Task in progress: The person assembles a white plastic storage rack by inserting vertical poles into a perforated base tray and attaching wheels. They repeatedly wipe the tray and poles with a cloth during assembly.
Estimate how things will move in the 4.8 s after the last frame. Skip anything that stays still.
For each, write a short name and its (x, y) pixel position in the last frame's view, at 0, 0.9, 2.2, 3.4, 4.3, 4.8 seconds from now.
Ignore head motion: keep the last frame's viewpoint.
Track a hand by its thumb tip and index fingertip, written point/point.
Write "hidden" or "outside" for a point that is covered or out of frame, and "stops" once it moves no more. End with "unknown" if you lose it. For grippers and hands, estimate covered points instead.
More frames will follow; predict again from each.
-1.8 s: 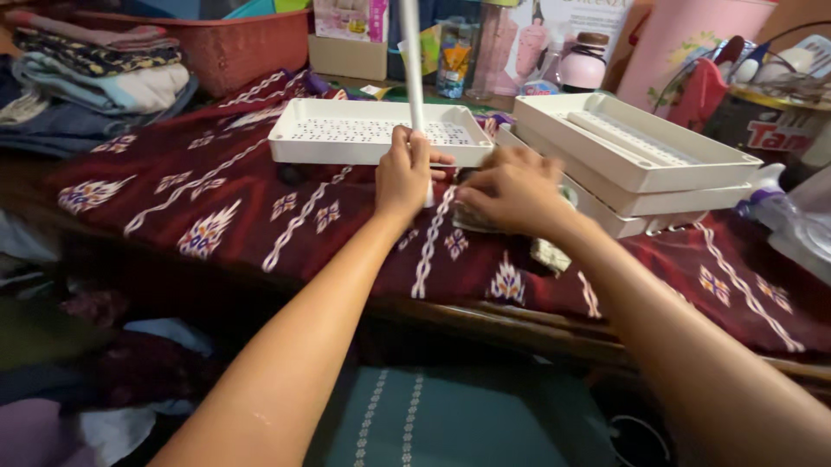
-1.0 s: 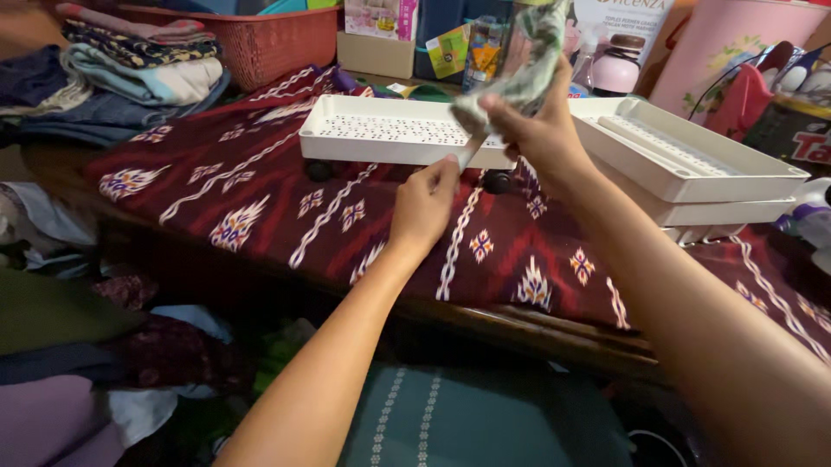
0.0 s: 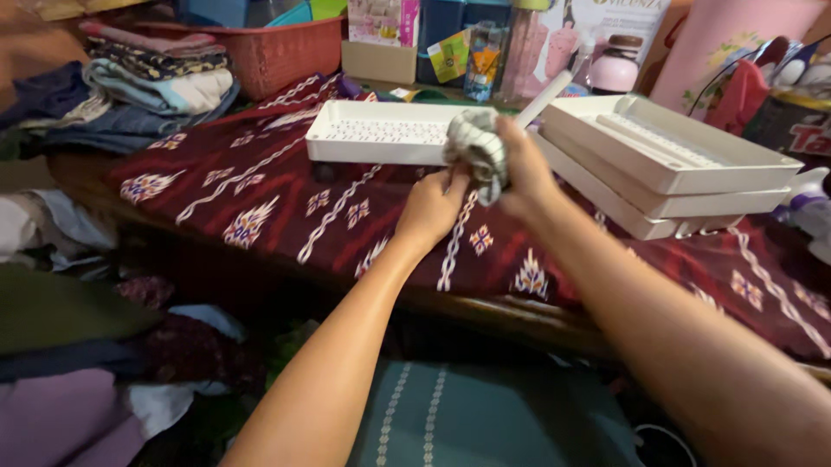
checked wiping cloth: (476, 149) (506, 235) (540, 200) stops
white plastic pole: (509, 127) (457, 184) (604, 75) (543, 29) (535, 41) (533, 46)
left hand: (466, 166)/(465, 178) (444, 182)/(450, 153) (454, 158)/(458, 142) (453, 160)/(449, 143) stops
right hand: (500, 112)/(475, 117) (463, 206)/(463, 195) (558, 90)/(569, 96) (511, 100)/(532, 95) (504, 45)/(521, 77) (515, 40)/(514, 81)

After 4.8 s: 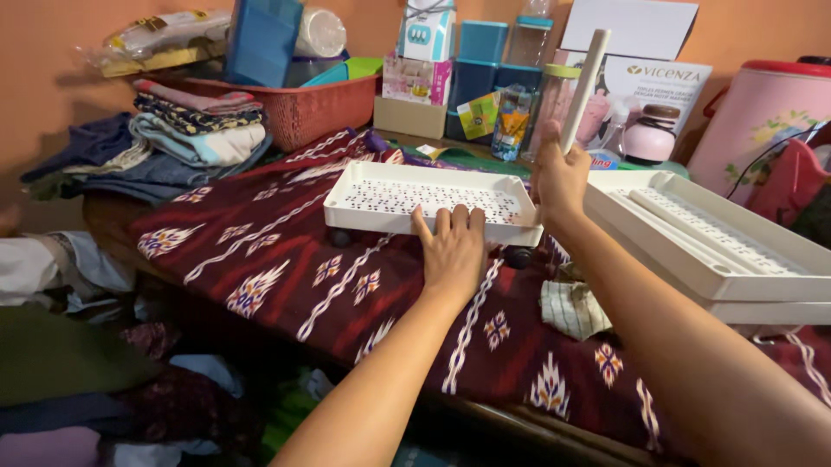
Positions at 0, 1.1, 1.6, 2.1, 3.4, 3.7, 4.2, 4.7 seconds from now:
white perforated tray with wheels: (432, 204) (433, 204) (434, 191) (467, 197) (494, 199) (499, 204) (512, 200) (513, 194)
white plastic pole: (571, 127) (572, 145) (479, 141) (458, 151) (456, 155) (452, 169) (497, 143) (506, 134)
left hand: (479, 234)/(475, 216) (480, 237)/(478, 216) (448, 220)/(431, 202) (493, 244)/(457, 205) (503, 241)/(457, 198) (510, 246)/(467, 220) (505, 247)/(468, 224) (508, 241)/(470, 213)
right hand: (552, 121)/(549, 160) (555, 163)/(552, 166) (481, 136)/(474, 140) (463, 133)/(463, 144) (456, 139)/(454, 168) (470, 111)/(478, 158) (494, 113)/(484, 151) (469, 132)/(475, 157)

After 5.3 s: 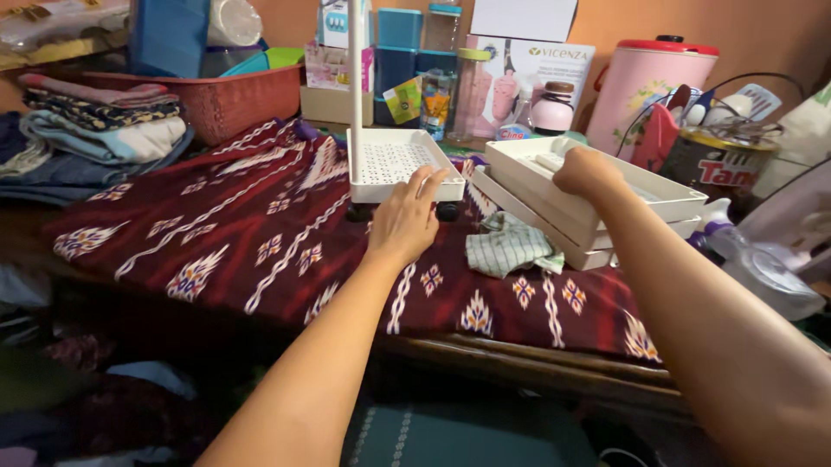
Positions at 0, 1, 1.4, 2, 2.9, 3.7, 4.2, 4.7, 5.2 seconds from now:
checked wiping cloth: (510, 248) (510, 248) (494, 233) (512, 127) (410, 189) (486, 239) (504, 231) (511, 225) (511, 225)
white plastic pole: (571, 166) (444, 128) (420, 132) (472, 179) (447, 155) (431, 216) (420, 204) (426, 201) (518, 118)
left hand: (429, 212)/(435, 178) (425, 188)/(411, 177) (404, 172)/(397, 179) (438, 207)/(438, 213) (412, 204)/(412, 207) (419, 224)/(400, 198) (384, 218)/(372, 202) (416, 205)/(400, 175) (406, 174)/(411, 206)
right hand: (564, 176)/(573, 169) (439, 181)/(452, 179) (494, 224)/(493, 210) (541, 95)/(543, 104) (421, 156)/(429, 165) (480, 233)/(482, 212) (492, 223)/(496, 210) (444, 225)/(452, 215) (491, 130)/(490, 137)

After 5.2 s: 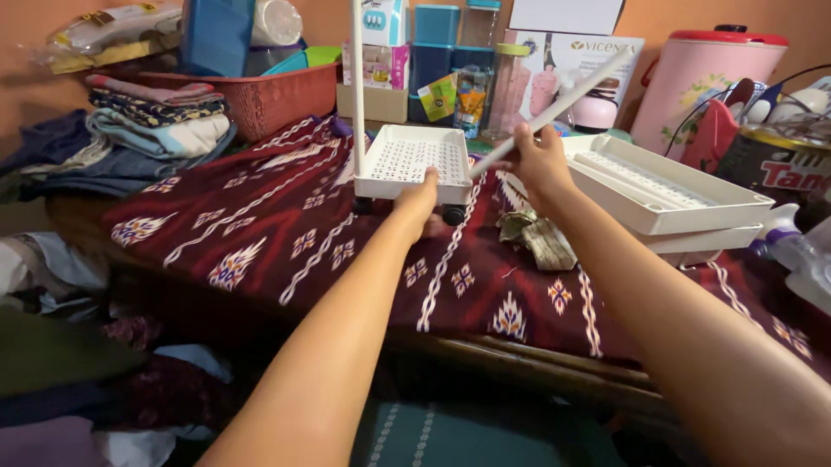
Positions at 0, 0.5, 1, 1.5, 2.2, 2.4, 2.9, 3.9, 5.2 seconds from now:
white perforated tray with wheels: (415, 163) (416, 155) (420, 156) (420, 155) (411, 153) (411, 150) (416, 155) (405, 160) (386, 172)
white plastic pole: (551, 112) (500, 82) (482, 85) (481, 84) (482, 88) (481, 84) (471, 80) (286, 101) (286, 101)
left hand: (433, 169)/(437, 201) (444, 170)/(419, 206) (443, 171)/(406, 199) (475, 199)/(447, 182) (470, 202)/(445, 183) (470, 199)/(447, 183) (472, 193)/(448, 181) (415, 194)/(401, 187) (477, 213)/(452, 185)
right hand: (522, 124)/(521, 132) (479, 123)/(494, 123) (465, 127)/(485, 123) (458, 111)/(454, 133) (476, 98)/(470, 122) (472, 88)/(466, 126) (455, 78)/(465, 119) (463, 176)/(459, 161) (587, 161)/(589, 159)

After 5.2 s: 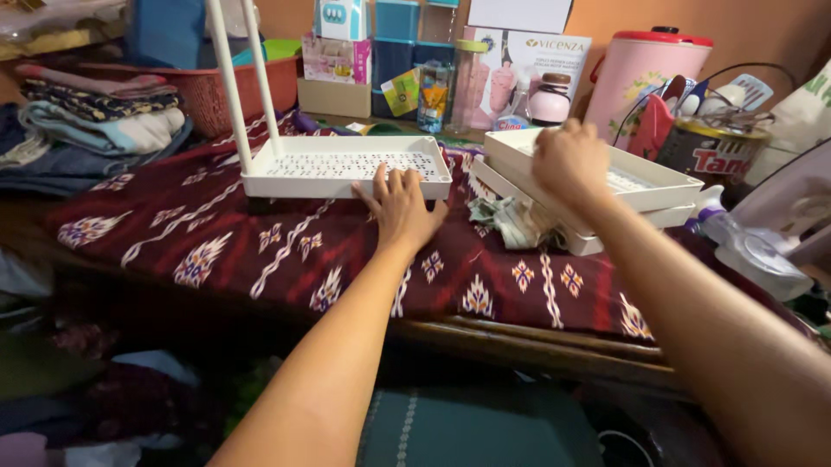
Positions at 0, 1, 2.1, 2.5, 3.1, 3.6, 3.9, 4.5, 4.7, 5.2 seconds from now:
checked wiping cloth: (517, 221) (517, 221) (514, 131) (514, 134) (428, 165) (443, 214) (470, 217) (460, 228) stops
white plastic pole: (558, 143) (463, 120) (464, 169) (467, 172) (465, 125) (374, 171) (358, 175) (515, 112) (496, 106) (458, 86)
left hand: (440, 206)/(414, 180) (432, 182)/(420, 170) (439, 184)/(437, 201) (443, 184)/(441, 201) (414, 174)/(422, 183) (379, 161)/(375, 168) (351, 165)/(356, 171) (423, 194)/(422, 168) (428, 206)/(421, 182) (428, 197)/(421, 181)
right hand: (543, 154)/(545, 152) (455, 168)/(455, 168) (507, 118)/(516, 113) (516, 121)/(525, 119) (428, 151)/(427, 152) (436, 221)/(441, 201) (466, 225)/(460, 193) (473, 140)/(476, 138) (464, 134)/(471, 131) (436, 150)/(460, 134)

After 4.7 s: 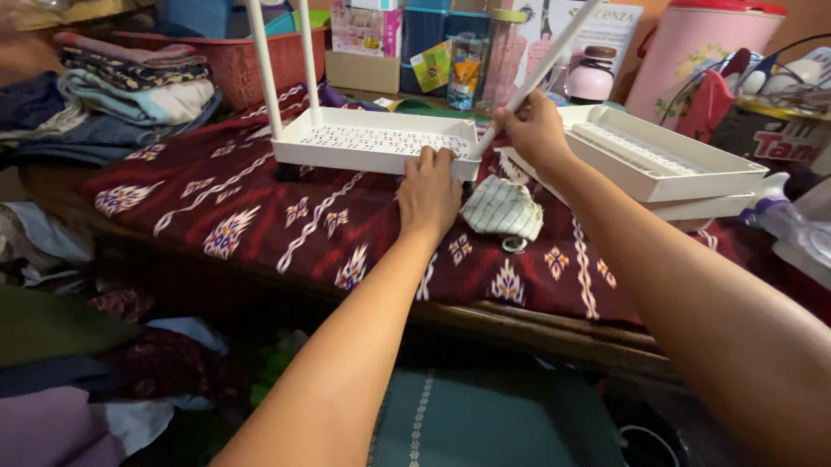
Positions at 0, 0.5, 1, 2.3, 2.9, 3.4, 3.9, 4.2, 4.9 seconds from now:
white perforated tray with wheels: (378, 144) (377, 137) (379, 136) (384, 137) (387, 128) (407, 126) (410, 127) (411, 127) (419, 134)
checked wiping cloth: (503, 210) (503, 210) (503, 210) (503, 210) (503, 210) (503, 210) (503, 210) (503, 210) (477, 212)
white plastic pole: (539, 75) (498, 52) (496, 51) (492, 54) (348, 44) stops
white plastic pole: (623, 150) (623, 150) (623, 150) (623, 150) (623, 150) (623, 150) (606, 147) (620, 123) (425, 106)
left hand: (458, 182)/(452, 157) (458, 173)/(452, 156) (475, 178)/(447, 155) (475, 181)/(444, 156) (437, 166)/(412, 150) (423, 160)/(404, 136) (454, 175)/(448, 148) (453, 160)/(450, 146) (423, 139)/(432, 147)
right hand: (499, 106)/(506, 103) (468, 123)/(495, 106) (460, 95)/(451, 98) (475, 33)/(474, 72) (461, 159)/(449, 142) (407, 152)/(402, 147) (609, 147)/(615, 147) (615, 126)/(618, 119) (472, 219)/(487, 199)

